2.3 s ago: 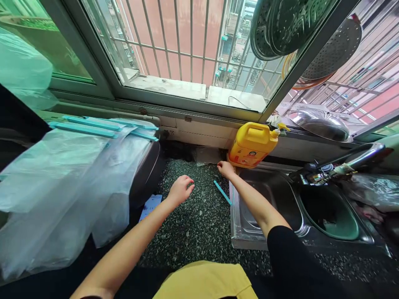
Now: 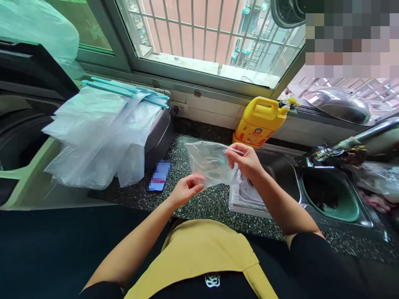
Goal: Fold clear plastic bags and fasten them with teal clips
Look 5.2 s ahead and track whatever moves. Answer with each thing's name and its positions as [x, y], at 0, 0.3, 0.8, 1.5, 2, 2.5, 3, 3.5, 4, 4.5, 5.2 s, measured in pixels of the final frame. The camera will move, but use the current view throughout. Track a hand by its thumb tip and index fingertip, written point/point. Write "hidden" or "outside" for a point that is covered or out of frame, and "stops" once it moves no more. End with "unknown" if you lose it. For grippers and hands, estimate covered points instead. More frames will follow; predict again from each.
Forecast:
clear plastic bag: [211, 164] [214, 170] [214, 172] [209, 167] [209, 168] [213, 160] [215, 159] [218, 150] [218, 173] [205, 173] [204, 181]
left hand: [205, 185]/[204, 183] [198, 180]/[196, 182] [199, 136]/[199, 138] [191, 141]/[193, 147] [203, 141]/[201, 147] [192, 173]/[190, 174] [195, 168]/[194, 156] [203, 153]/[196, 144] [199, 146]/[207, 155] [206, 164]/[202, 165] [185, 174]/[182, 161]
right hand: [226, 151]/[228, 155] [233, 142]/[233, 145] [236, 148]/[233, 147] [235, 152]/[235, 158] [224, 152]/[225, 142] [228, 136]/[227, 138] [228, 135]/[228, 138] [235, 132]/[234, 135] [212, 204]/[212, 205] [223, 193]/[223, 183] [224, 180]/[229, 167]

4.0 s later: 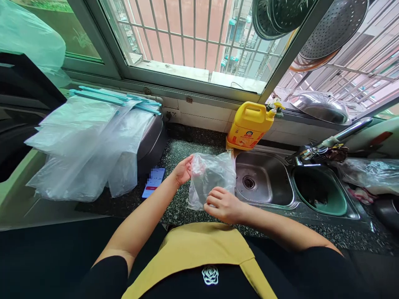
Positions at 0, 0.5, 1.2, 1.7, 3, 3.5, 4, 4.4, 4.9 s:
clear plastic bag: [212, 177] [199, 178] [198, 186] [199, 183] [200, 195] [197, 190] [194, 198] [188, 192] [187, 193]
left hand: [193, 151]/[201, 159] [200, 169]/[196, 170] [180, 179]/[176, 167] [176, 181]/[177, 177] [203, 176]/[203, 181] [185, 172]/[186, 177] [178, 174]/[181, 177] [175, 180]/[177, 183] [172, 181]/[174, 183]
right hand: [208, 209]/[208, 209] [219, 196]/[218, 186] [219, 184]/[223, 170] [225, 183]/[223, 183] [201, 185]/[203, 182] [207, 180]/[208, 179] [204, 189]/[205, 189] [198, 184]/[198, 185] [194, 190]/[193, 189]

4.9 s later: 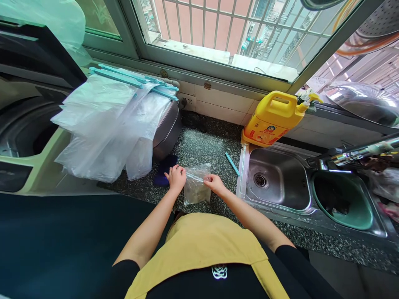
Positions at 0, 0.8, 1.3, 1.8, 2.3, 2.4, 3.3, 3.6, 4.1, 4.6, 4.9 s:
clear plastic bag: [197, 184] [206, 178] [207, 170] [221, 172] [222, 169] [222, 170] [219, 170] [219, 175] [217, 174] [217, 168] [217, 165]
left hand: [184, 170]/[186, 172] [207, 164]/[203, 165] [188, 157]/[187, 158] [221, 164]/[219, 167] [218, 167]/[220, 167] [220, 167]/[221, 168] [209, 157]/[203, 159] [208, 157]/[201, 159] [207, 161]/[199, 145] [205, 167]/[203, 152] [202, 166]/[202, 154]
right hand: [204, 182]/[203, 180] [214, 179]/[213, 171] [224, 165]/[225, 171] [224, 168]/[223, 164] [224, 159]/[223, 164] [223, 159]/[223, 164] [238, 167]/[238, 170] [242, 160]/[235, 166] [234, 164]/[233, 168] [232, 170]/[243, 156] [236, 170]/[244, 161]

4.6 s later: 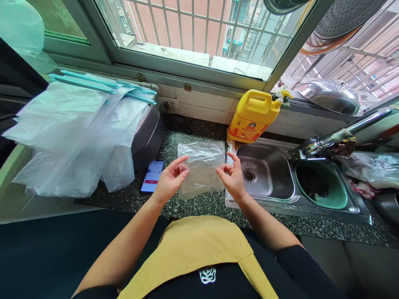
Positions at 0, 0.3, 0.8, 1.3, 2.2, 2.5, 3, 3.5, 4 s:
clear plastic bag: [201, 169] [201, 166] [200, 170] [203, 164] [208, 183] [205, 184] [207, 183] [206, 177] [196, 179]
left hand: [189, 169]/[187, 154] [186, 168]/[186, 156] [185, 165]/[181, 153] [184, 168]/[183, 156] [209, 172]/[209, 173] [208, 172]/[208, 175] [200, 175]/[195, 182] [186, 169]/[186, 171] [188, 174]/[186, 169]
right hand: [216, 169]/[226, 154] [220, 169]/[228, 159] [220, 170]/[219, 168] [222, 169]/[221, 167] [214, 172]/[215, 170] [209, 171]/[210, 172] [222, 162]/[221, 166] [229, 161]/[227, 161] [200, 168]/[202, 173]

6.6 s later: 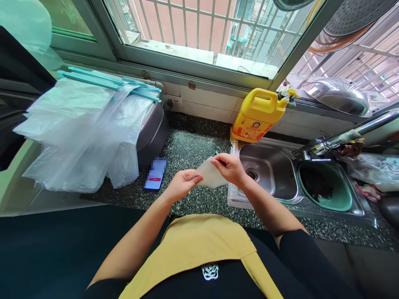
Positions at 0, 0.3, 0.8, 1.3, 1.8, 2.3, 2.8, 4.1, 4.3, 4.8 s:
clear plastic bag: [211, 173] [207, 176] [210, 178] [204, 174] [202, 167] [209, 180] [194, 184] [213, 173] stops
left hand: [205, 178]/[202, 182] [204, 175]/[203, 166] [206, 163]/[203, 166] [194, 165]/[192, 169] [181, 162]/[180, 155] [208, 171]/[206, 177] [179, 168]/[174, 164] [205, 172]/[202, 172] [202, 172]/[198, 174] [204, 172]/[206, 168]
right hand: [210, 160]/[210, 166] [208, 161]/[209, 168] [205, 162]/[206, 165] [220, 172]/[220, 175] [217, 169]/[219, 172] [220, 170]/[221, 171] [203, 176]/[205, 180] [228, 163]/[227, 167] [230, 166]/[228, 166] [224, 164]/[224, 161]

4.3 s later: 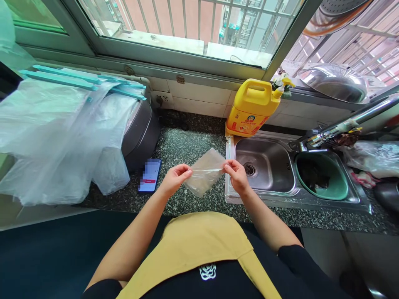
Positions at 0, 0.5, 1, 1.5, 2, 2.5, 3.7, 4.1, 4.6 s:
clear plastic bag: [206, 172] [207, 172] [209, 169] [207, 168] [207, 164] [206, 170] [200, 179] stops
left hand: [195, 172]/[191, 174] [197, 173]/[199, 168] [203, 172]/[202, 167] [201, 161]/[202, 161] [202, 161]/[206, 161] [202, 168]/[207, 164] [194, 177]/[193, 174] [202, 168]/[201, 173] [202, 169]/[200, 174]
right hand: [224, 165]/[223, 164] [218, 163]/[219, 159] [218, 160]/[219, 160] [212, 172]/[210, 175] [208, 173]/[202, 171] [208, 164]/[208, 166] [205, 175]/[207, 179] [203, 179]/[206, 183] [203, 184]/[203, 176]

